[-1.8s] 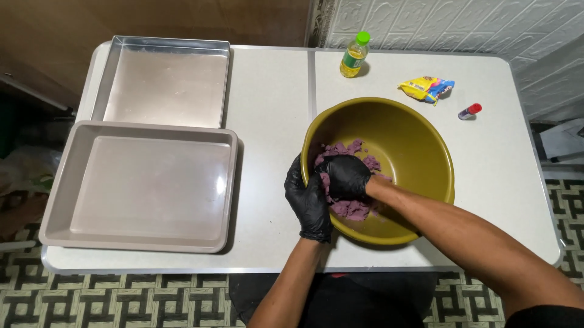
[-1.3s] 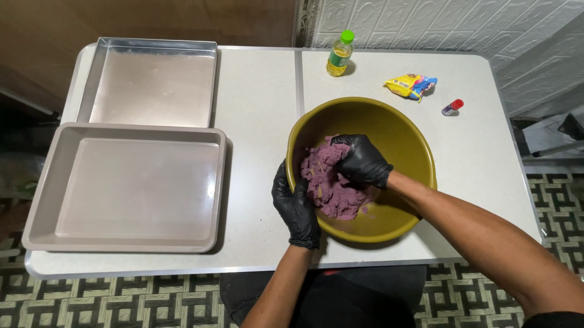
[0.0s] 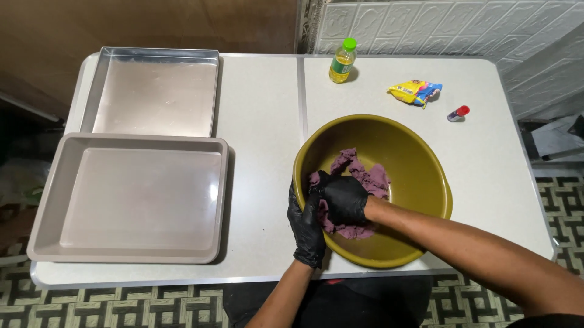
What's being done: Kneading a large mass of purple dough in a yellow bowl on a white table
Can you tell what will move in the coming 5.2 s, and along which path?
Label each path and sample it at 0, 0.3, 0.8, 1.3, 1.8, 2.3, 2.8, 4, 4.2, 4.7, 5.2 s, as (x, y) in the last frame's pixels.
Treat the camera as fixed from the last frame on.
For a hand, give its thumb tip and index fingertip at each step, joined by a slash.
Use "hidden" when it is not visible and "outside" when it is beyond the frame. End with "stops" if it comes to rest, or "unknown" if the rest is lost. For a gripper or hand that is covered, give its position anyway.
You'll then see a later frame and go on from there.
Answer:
yellow plastic bowl: (372, 190) (373, 191) (369, 190) (376, 192) (372, 186) (371, 192) (363, 185) (372, 188) (372, 183) (363, 177) (378, 183)
left hand: (315, 190)/(302, 170) (315, 189)/(304, 171) (323, 228)/(297, 204) (352, 244)/(349, 234) (396, 261)/(396, 258) (351, 251)/(342, 273) (322, 229)/(324, 217) (313, 211)/(311, 220) (317, 200)/(306, 173) (343, 223)/(332, 205) (354, 242)/(300, 206)
right hand: (327, 218)/(321, 204) (318, 203)/(316, 193) (364, 208)/(342, 177) (370, 215)/(339, 195) (346, 179)/(328, 159) (365, 223)/(340, 188) (353, 196)/(329, 182) (364, 207)/(366, 152) (347, 204)/(349, 147) (323, 208)/(312, 182) (353, 213)/(338, 185)

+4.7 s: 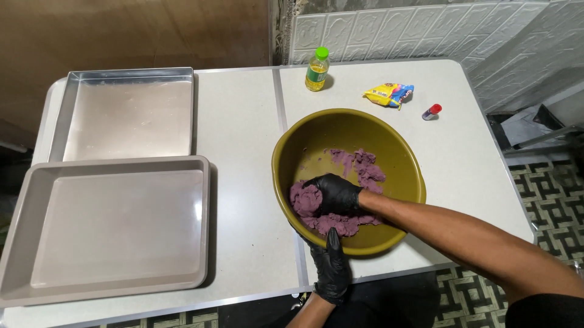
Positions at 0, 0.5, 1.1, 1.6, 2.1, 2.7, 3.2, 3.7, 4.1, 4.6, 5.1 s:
yellow plastic bowl: (349, 182) (364, 187) (359, 180) (349, 171) (349, 161) (354, 161) (355, 165) (358, 175) (358, 172) stops
purple dough: (334, 199) (342, 201) (341, 194) (329, 180) (331, 165) (336, 168) (331, 176) (331, 185) (333, 177) stops
left hand: (333, 230)/(320, 213) (345, 248)/(287, 216) (335, 232)/(321, 232) (333, 229)/(327, 240) (364, 225)/(360, 224) (328, 222)/(312, 211) (352, 223)/(342, 221) (361, 246)/(348, 242) (331, 217)/(320, 220) (343, 218)/(326, 224) (350, 234)/(335, 230)
right hand: (312, 217)/(299, 191) (343, 219)/(325, 192) (340, 227)/(319, 230) (320, 191)/(298, 180) (317, 183)/(320, 141) (351, 208)/(331, 162) (326, 196)/(323, 172) (343, 227)/(331, 184) (336, 220)/(312, 210) (314, 196)/(299, 185) (310, 194)/(309, 172)

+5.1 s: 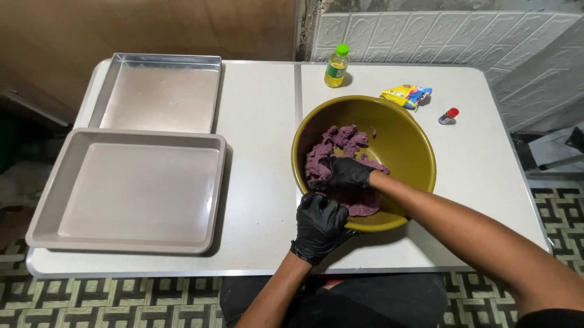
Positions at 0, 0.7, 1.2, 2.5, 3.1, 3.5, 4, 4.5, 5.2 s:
yellow plastic bowl: (364, 163) (370, 174) (366, 164) (371, 176) (374, 176) (370, 182) (360, 165) (366, 171) (373, 172)
purple dough: (341, 169) (348, 183) (341, 178) (348, 194) (347, 194) (342, 188) (337, 175) (345, 179) (347, 180)
left hand: (352, 227)/(338, 221) (352, 223)/(338, 228) (355, 219)/(344, 226) (352, 224)/(341, 236) (360, 233)/(344, 234) (357, 238)/(352, 244) (341, 213)/(333, 228) (368, 224)/(358, 235) (340, 209)/(333, 212)
right hand: (317, 186)/(319, 167) (351, 150)/(362, 149) (332, 166)/(332, 161) (349, 210)/(318, 181) (341, 195)/(340, 185) (344, 222)/(321, 181) (317, 193)/(316, 190) (312, 171)/(316, 167) (371, 222)/(346, 189)

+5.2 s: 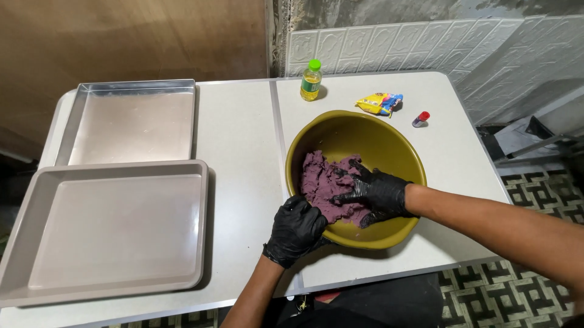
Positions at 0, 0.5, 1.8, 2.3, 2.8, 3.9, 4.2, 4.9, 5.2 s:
yellow plastic bowl: (356, 179) (346, 160) (333, 168) (337, 166) (337, 171) (338, 162) (337, 160) (336, 167) (335, 160)
purple dough: (332, 189) (325, 174) (314, 179) (318, 178) (313, 179) (317, 175) (313, 173) (317, 180) (316, 174)
left hand: (329, 220)/(321, 223) (337, 211)/(328, 219) (336, 226)/(332, 233) (347, 225)/(338, 226) (335, 237)/(324, 227) (337, 222)/(326, 223) (334, 223)/(322, 219) (331, 230)/(321, 230) (332, 220)/(326, 221)
right hand: (360, 228)/(332, 198) (334, 179)/(317, 159) (321, 202)/(295, 200) (292, 182)/(313, 184) (329, 217)/(302, 188) (289, 166)/(291, 166) (328, 186)/(305, 164) (307, 194)/(290, 183) (303, 185)/(294, 170)

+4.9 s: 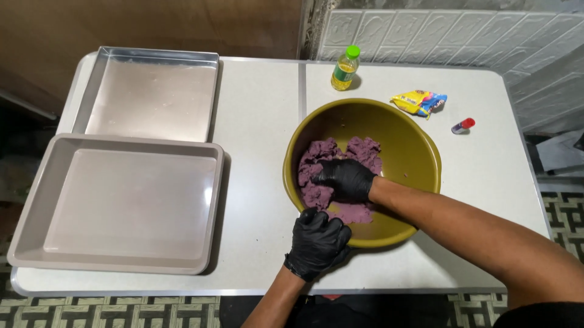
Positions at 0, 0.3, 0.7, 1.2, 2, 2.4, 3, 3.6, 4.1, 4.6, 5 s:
yellow plastic bowl: (362, 172) (362, 165) (363, 167) (361, 166) (363, 156) (364, 164) (356, 156) (357, 157) (364, 158) (364, 157) (362, 151)
purple dough: (337, 179) (337, 171) (337, 166) (334, 168) (334, 157) (333, 166) (330, 159) (333, 155) (336, 163) (341, 159) (342, 159)
left hand: (347, 240)/(337, 238) (350, 229)/(343, 230) (354, 228)/(345, 227) (340, 221)/(324, 212) (366, 219)/(358, 212) (347, 224)/(333, 216) (349, 221)/(330, 226) (356, 214)/(346, 213) (356, 219)/(347, 218) (362, 210)/(352, 213) (354, 211)/(348, 214)
right hand: (324, 192)/(308, 178) (322, 181)/(314, 164) (342, 220)/(321, 186) (325, 204)/(322, 194) (323, 200)/(325, 171) (338, 220)/(319, 208) (321, 195)/(321, 188) (310, 186)/(338, 178) (349, 176)/(345, 142) (328, 196)/(311, 174) (322, 169)/(310, 155)

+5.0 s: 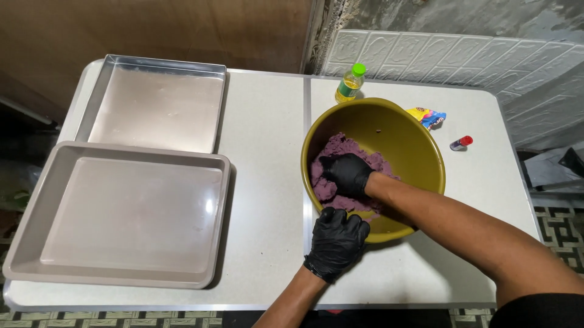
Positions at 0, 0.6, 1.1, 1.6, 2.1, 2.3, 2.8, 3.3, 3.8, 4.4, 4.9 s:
yellow plastic bowl: (372, 169) (377, 178) (377, 170) (376, 167) (393, 191) (392, 192) (367, 159) (378, 171) (381, 177) (363, 162) (371, 170)
purple dough: (347, 175) (350, 184) (351, 173) (351, 176) (358, 192) (361, 193) (345, 169) (353, 168) (358, 183) (345, 169) (349, 165)
left hand: (364, 229)/(357, 232) (360, 251)/(343, 231) (355, 222)/(334, 198) (352, 226)/(333, 212) (397, 252)/(387, 260) (393, 254)/(379, 254) (351, 213)/(340, 208) (384, 219)/(380, 225) (345, 228)/(342, 212) (351, 221)/(344, 222) (376, 219)/(379, 215)
right hand: (327, 184)/(316, 169) (347, 219)/(327, 179) (320, 206)/(313, 195) (318, 170)/(311, 154) (359, 221)/(343, 181) (370, 233)/(347, 206) (332, 178)/(312, 165) (332, 177)/(322, 156) (358, 230)/(338, 212) (328, 182)/(305, 173) (321, 183)/(329, 181)

